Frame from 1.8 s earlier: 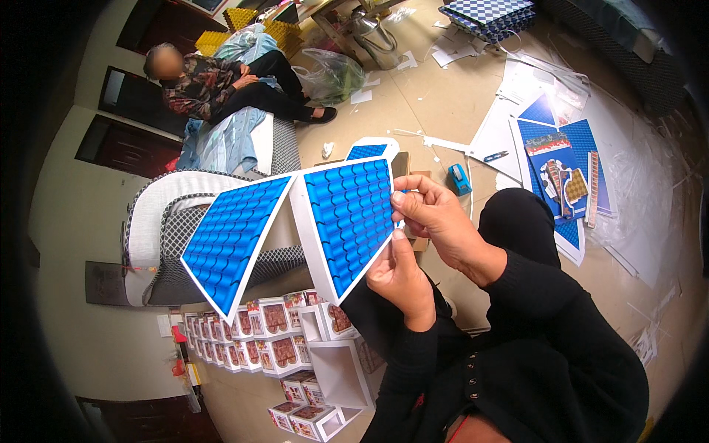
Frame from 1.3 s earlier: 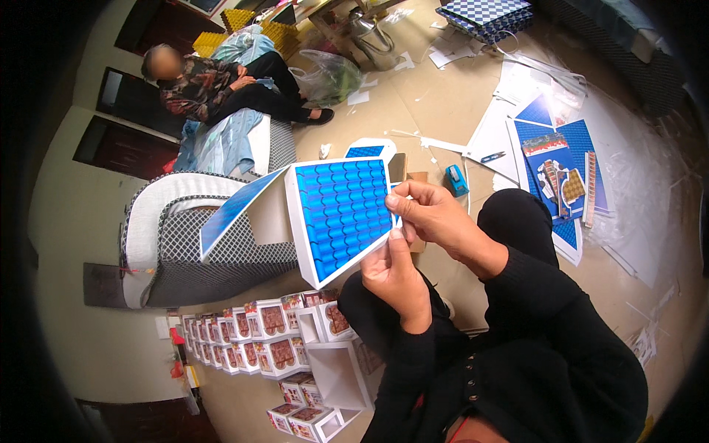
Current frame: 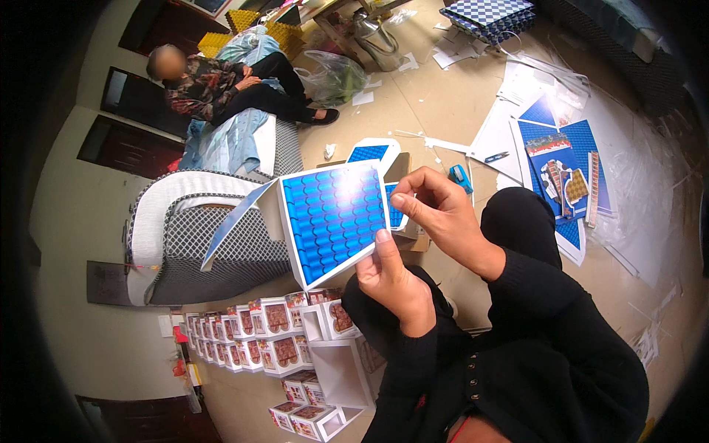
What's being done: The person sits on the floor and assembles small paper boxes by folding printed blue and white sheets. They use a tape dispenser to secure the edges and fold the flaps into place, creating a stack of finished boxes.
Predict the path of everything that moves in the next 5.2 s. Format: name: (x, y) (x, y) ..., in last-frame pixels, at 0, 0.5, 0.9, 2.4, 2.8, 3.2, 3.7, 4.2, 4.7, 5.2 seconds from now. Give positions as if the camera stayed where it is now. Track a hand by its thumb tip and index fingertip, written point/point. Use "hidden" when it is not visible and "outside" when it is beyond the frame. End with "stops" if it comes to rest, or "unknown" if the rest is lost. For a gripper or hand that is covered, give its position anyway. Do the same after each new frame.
blue tile-patterned paper roof: (314, 221) (304, 235) (311, 228) (380, 245) (372, 261) (377, 249) (380, 243) (378, 232) (384, 220) (386, 218)
left hand: (379, 235)/(374, 220) (389, 236)/(380, 219) (391, 235)/(385, 219) (377, 307)/(376, 285) (356, 292)/(355, 276) (357, 272)/(354, 259) (352, 264)/(360, 256) (345, 260)/(360, 257) (348, 251)/(361, 246) (355, 249)/(360, 234)
right hand: (396, 202)/(399, 195) (396, 206)/(402, 202) (397, 197)/(395, 200) (400, 204)/(389, 176) (383, 260)/(375, 205) (390, 234)/(388, 194) (391, 232)/(393, 186) (390, 233)/(396, 179) (393, 229)/(397, 170) (396, 227)/(395, 167)

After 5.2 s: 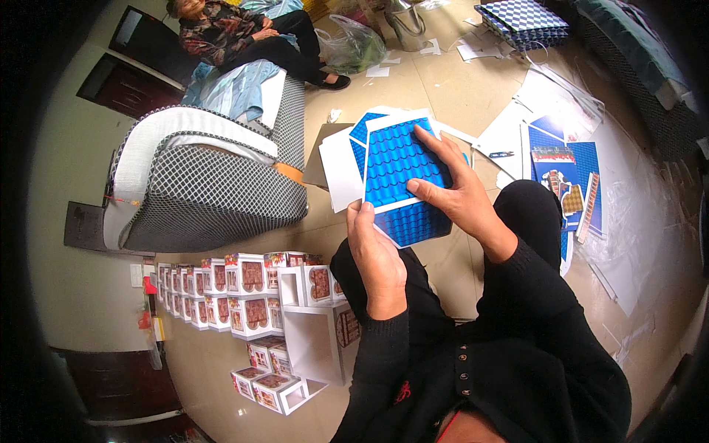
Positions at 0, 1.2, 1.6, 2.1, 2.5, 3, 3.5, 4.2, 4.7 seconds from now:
blue tile-patterned paper roof: (403, 178) (402, 168) (379, 155) (378, 136) (372, 140) (372, 142) (373, 144) (389, 127) (396, 159)
piece of clear tape: hidden hidden hidden hidden hidden hidden (464, 187) (476, 134) (404, 217)
left hand: (364, 204)/(371, 192) (371, 201)/(374, 177) (345, 186)/(351, 165) (352, 169)/(349, 153) (349, 164)/(339, 159) (352, 163)/(339, 159) (353, 164)/(338, 161) (369, 169)/(367, 158) (381, 212)/(380, 198)
right hand: (412, 189)/(422, 130) (448, 144)/(427, 129) (502, 110)/(487, 95) (467, 181)/(467, 178) (466, 178)/(467, 180) (466, 181)/(467, 184) (465, 186)/(464, 188) (473, 129)/(473, 132) (425, 212)/(424, 203)

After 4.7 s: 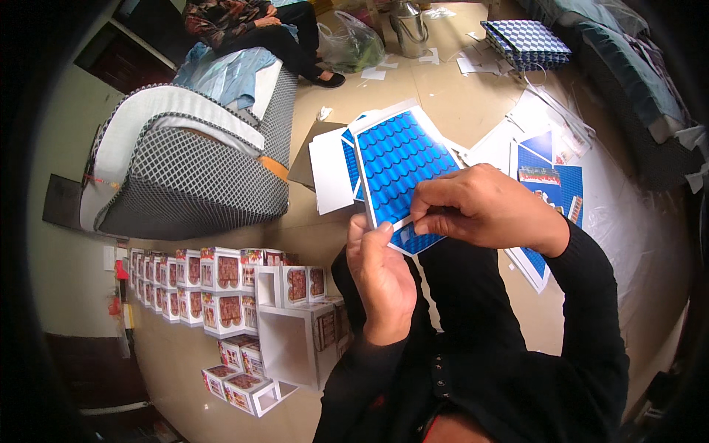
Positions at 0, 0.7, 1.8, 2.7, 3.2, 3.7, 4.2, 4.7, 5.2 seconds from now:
blue tile-patterned paper roof: (403, 172) (395, 176) (367, 173) (393, 182) (396, 176) (401, 176) (411, 190) (448, 220) (423, 259)
left hand: (382, 225)/(382, 209) (383, 242)/(383, 228) (383, 258)/(378, 248) (365, 245)/(362, 227) (375, 251)/(381, 236) (376, 249)/(384, 230) (380, 246)/(387, 229) (389, 276)/(395, 250) (378, 269)/(384, 251)
right hand: (428, 228)/(429, 219) (415, 247)/(424, 227) (404, 248)/(427, 204) (420, 235)/(437, 192) (396, 251)/(427, 182) (394, 261)/(434, 172) (432, 245)/(451, 182) (501, 184)/(479, 140) (463, 229)/(446, 210)

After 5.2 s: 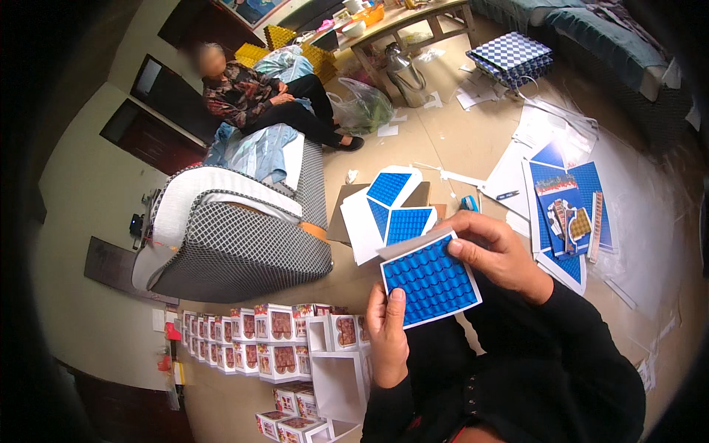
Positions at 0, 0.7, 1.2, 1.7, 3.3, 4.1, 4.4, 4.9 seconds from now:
blue tile-patterned paper roof: (430, 277) (432, 294) (440, 293) (434, 313) (428, 240) (472, 326) (489, 347) (500, 336)
left hand: (397, 291)/(403, 278) (391, 284)/(393, 273) (395, 268)/(404, 264) (377, 262)/(402, 258) (416, 290)/(410, 283) (443, 309)/(428, 301) (457, 348)/(447, 327) (470, 307)/(457, 291)
right hand: (452, 245)/(439, 234) (447, 258)/(440, 255) (462, 246)/(450, 249) (434, 285)/(423, 267) (454, 268)/(451, 259) (461, 287)/(458, 279) (474, 297)/(467, 292) (489, 282)/(490, 275)

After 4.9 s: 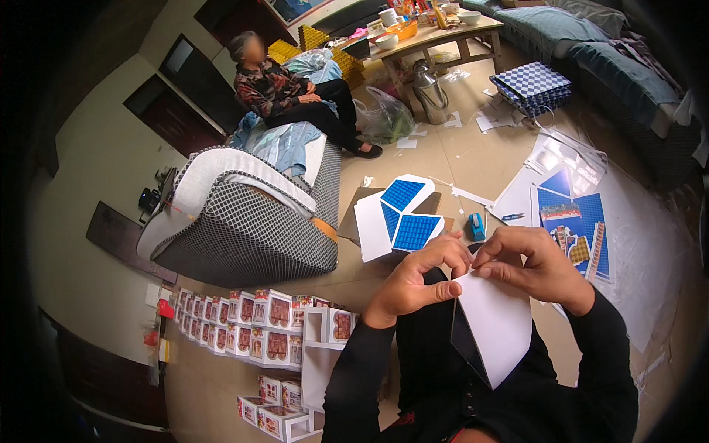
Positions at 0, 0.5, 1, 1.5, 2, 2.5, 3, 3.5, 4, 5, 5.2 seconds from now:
blue tile-patterned paper roof: (491, 324) (505, 323) (510, 343) (515, 349) (517, 342) (522, 338) (524, 336) (526, 334) (523, 333) (522, 335) (517, 333)
left hand: (465, 294)/(456, 281) (494, 285)/(484, 270) (509, 319)/(504, 315) (510, 326)/(513, 315) (508, 318)/(518, 311) (512, 316)/(516, 307) (516, 318)/(517, 305) (514, 320)/(518, 308) (509, 314)/(510, 307) (508, 324)/(507, 320) (507, 333)/(506, 319)
right hand: (485, 273)/(486, 267) (510, 275)/(514, 266) (520, 317)/(520, 313) (523, 321)/(518, 319) (527, 313)/(525, 314) (525, 309)/(531, 316) (528, 311)/(522, 315) (526, 313)/(524, 319) (530, 318)/(533, 304) (535, 320)/(540, 310) (539, 303)/(538, 305)

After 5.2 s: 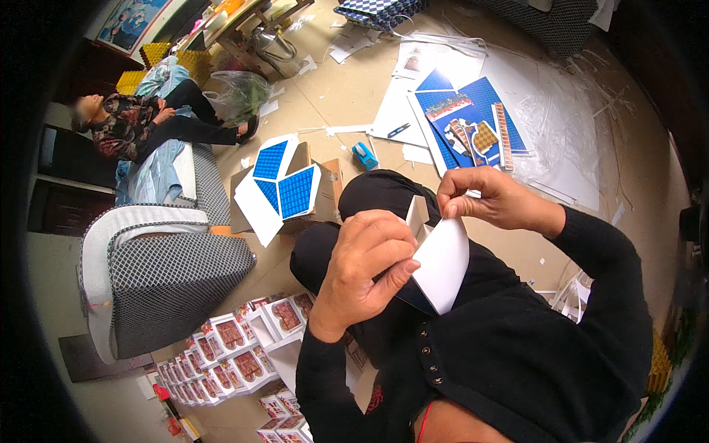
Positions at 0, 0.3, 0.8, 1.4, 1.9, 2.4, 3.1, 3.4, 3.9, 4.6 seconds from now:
blue tile-patterned paper roof: (434, 260) (408, 277) (410, 280) (359, 240) (351, 229) (346, 219) (345, 209) (338, 188) (325, 188) (336, 182)
left hand: (420, 266)/(411, 251) (420, 297)/(391, 184) (366, 241)/(367, 222) (313, 223)/(306, 209) (310, 217)/(309, 210) (313, 207)/(315, 198) (321, 201)/(320, 193) (308, 200)/(303, 191) (296, 197)/(283, 192) (307, 191)/(296, 185)
right hand: (446, 215)/(448, 216) (409, 206)/(404, 211) (356, 219)/(358, 240) (359, 201)/(344, 193) (354, 184)/(343, 184) (354, 163)/(335, 160) (361, 154)/(343, 151) (365, 147)/(342, 149) (352, 154)/(334, 144) (355, 150)/(345, 146)

